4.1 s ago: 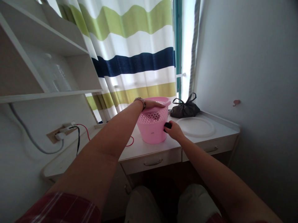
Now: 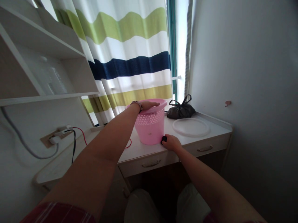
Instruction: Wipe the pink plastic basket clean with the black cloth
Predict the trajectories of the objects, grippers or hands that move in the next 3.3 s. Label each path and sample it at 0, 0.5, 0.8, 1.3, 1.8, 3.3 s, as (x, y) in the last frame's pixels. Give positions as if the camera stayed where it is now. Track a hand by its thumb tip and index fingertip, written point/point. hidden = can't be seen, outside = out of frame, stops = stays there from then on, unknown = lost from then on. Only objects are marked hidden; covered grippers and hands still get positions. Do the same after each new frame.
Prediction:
black cloth: (164, 139) (164, 139) (164, 139) (164, 139) (164, 138) (160, 113)
right hand: (163, 141)/(166, 140) (163, 141)/(166, 139) (163, 141)/(166, 139) (163, 142)/(166, 140) (163, 141)/(166, 139) (159, 114)/(160, 114)

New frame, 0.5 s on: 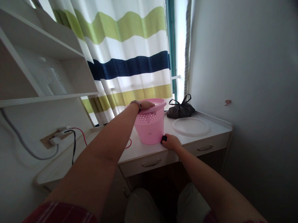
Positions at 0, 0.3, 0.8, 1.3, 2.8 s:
black cloth: (164, 139) (164, 139) (164, 139) (164, 138) (160, 113)
right hand: (163, 141)/(166, 139) (163, 141)/(166, 139) (163, 141)/(166, 139) (163, 141)/(165, 139) (159, 114)/(159, 114)

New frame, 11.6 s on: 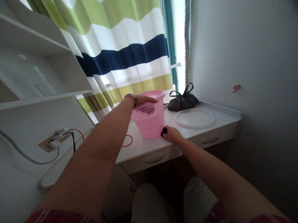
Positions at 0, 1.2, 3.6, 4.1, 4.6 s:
black cloth: (164, 131) (161, 117) (158, 111) (162, 132) (162, 130)
right hand: (164, 134)/(165, 130) (160, 119)/(161, 118) (157, 115)/(158, 109) (161, 135)/(162, 131) (164, 135)/(162, 129)

